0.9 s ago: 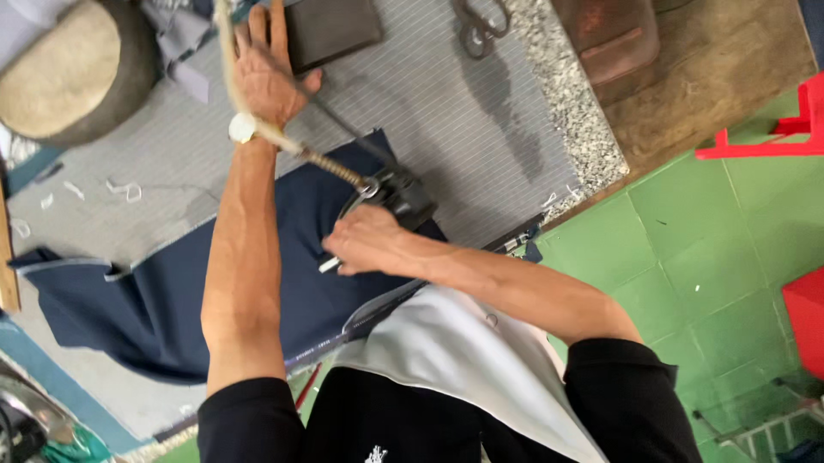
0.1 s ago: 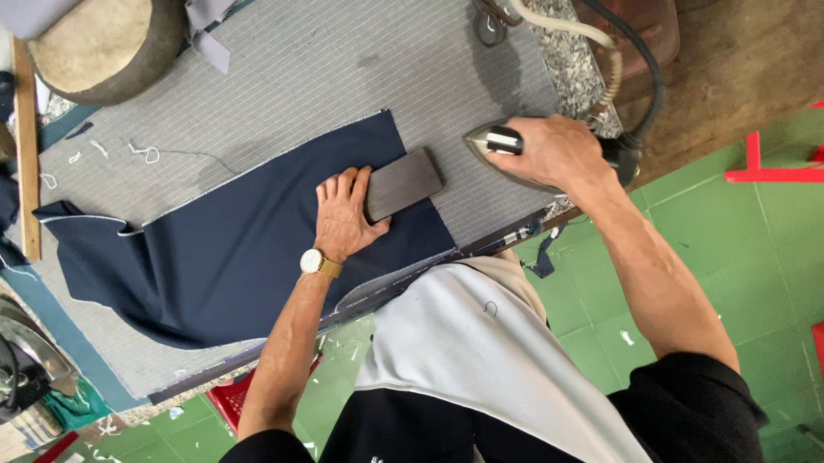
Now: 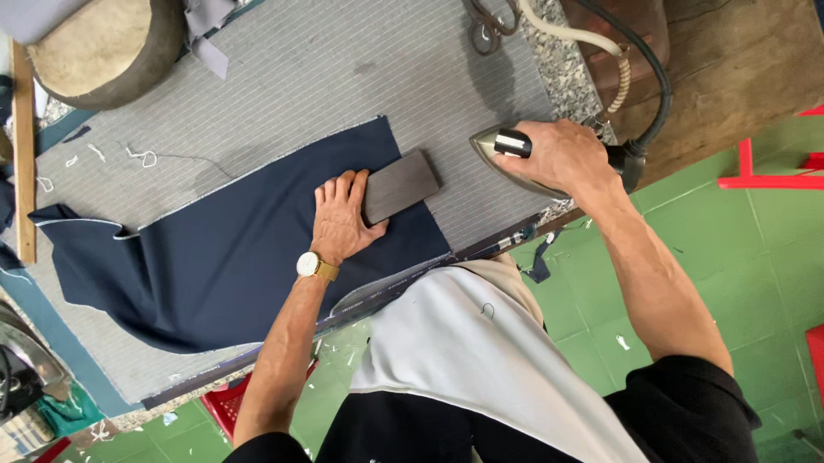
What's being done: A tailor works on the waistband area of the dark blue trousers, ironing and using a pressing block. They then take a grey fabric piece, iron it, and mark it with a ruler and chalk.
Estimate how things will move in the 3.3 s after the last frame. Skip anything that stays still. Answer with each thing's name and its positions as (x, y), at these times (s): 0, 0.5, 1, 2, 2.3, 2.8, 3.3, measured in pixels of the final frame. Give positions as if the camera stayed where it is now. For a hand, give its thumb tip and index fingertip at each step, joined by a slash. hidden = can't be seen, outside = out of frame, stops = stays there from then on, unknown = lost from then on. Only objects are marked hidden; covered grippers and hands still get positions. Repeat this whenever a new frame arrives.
black steam iron: (554, 161) (556, 136) (535, 109) (528, 120) stops
dark rectangular pressing block: (390, 190) (395, 189) (266, 55) stops
dark blue trouser piece: (232, 255) (232, 255) (232, 255) (226, 301) (211, 299) (125, 376) (117, 346)
left hand: (382, 228)/(368, 174) (383, 226)/(370, 173) (284, 160)/(274, 146) (212, 273)/(207, 265) (176, 277)/(166, 273) (90, 389)/(93, 403) (64, 349)/(59, 358)
right hand: (498, 163)/(517, 150) (495, 127)/(516, 114) (475, 93)/(493, 58) (331, 162)/(335, 154) (314, 151)/(316, 144) (273, 257)/(282, 252) (206, 218)/(219, 220)

